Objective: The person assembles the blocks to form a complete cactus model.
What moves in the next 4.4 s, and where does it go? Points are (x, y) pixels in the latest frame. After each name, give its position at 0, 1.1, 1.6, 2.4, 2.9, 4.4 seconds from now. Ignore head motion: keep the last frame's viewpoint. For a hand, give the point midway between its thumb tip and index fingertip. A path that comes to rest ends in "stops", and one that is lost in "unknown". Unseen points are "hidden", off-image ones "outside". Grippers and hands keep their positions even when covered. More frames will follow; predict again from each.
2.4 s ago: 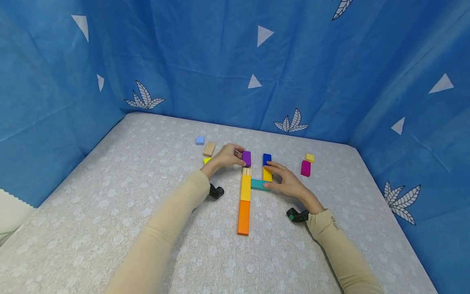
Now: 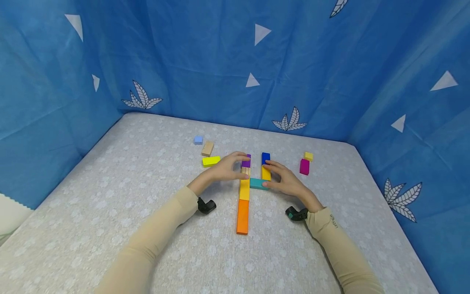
magenta block: (304, 167) (304, 167) (304, 167) (304, 167) (304, 166) (283, 143)

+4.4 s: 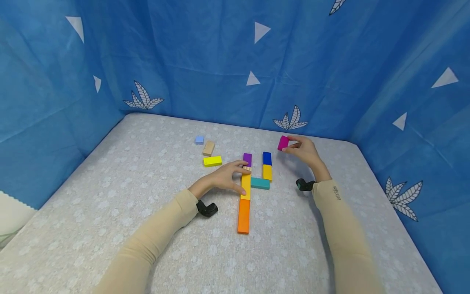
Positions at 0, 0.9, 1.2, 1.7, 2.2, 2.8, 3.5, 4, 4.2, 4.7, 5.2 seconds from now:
magenta block: (283, 143) (251, 142) (249, 145) stops
right hand: (286, 143) (252, 141) (250, 144) (249, 147) (249, 148) (250, 148) (270, 145) (300, 144) (309, 144) (317, 149) (314, 155)

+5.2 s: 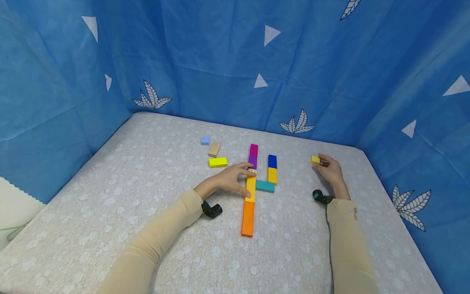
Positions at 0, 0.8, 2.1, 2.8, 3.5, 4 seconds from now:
small yellow cube: (316, 160) (314, 160) (273, 132) (258, 137) (256, 140) (254, 142)
right hand: (320, 159) (320, 162) (277, 132) (260, 136) (258, 139) (257, 141)

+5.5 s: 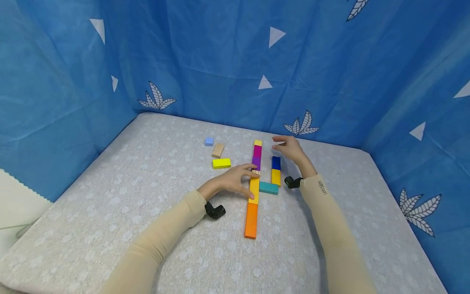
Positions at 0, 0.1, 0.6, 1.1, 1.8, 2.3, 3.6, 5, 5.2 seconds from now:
bright yellow rectangular block: (222, 163) (222, 163) (222, 163) (222, 163) (222, 163) (222, 163) (222, 163) (230, 163) (232, 164)
right hand: (273, 143) (275, 145) (281, 160) (278, 173) (275, 179) unknown

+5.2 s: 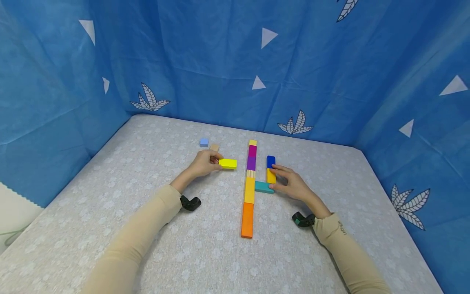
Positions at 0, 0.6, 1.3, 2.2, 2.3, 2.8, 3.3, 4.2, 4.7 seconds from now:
bright yellow rectangular block: (228, 164) (237, 167) stops
plain wooden block: (214, 148) (214, 148) (214, 148) (214, 148) (214, 148) (214, 148) (216, 151) (219, 151) (228, 153)
left hand: (221, 163) (231, 167) (232, 168) (226, 156) (222, 153) (212, 151) (213, 150) (215, 151) (225, 153)

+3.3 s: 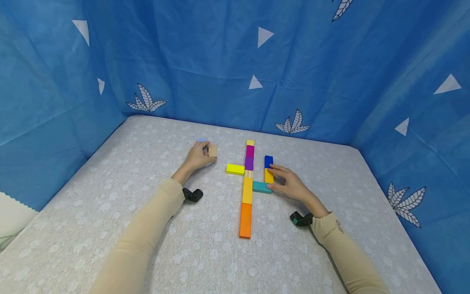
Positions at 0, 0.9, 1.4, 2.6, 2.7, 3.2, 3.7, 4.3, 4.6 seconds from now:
plain wooden block: (213, 151) (216, 151) (226, 154) (230, 157) stops
left hand: (211, 150) (212, 151) (223, 154) (227, 157) (227, 157) (227, 157) (227, 156) (200, 134) (198, 139)

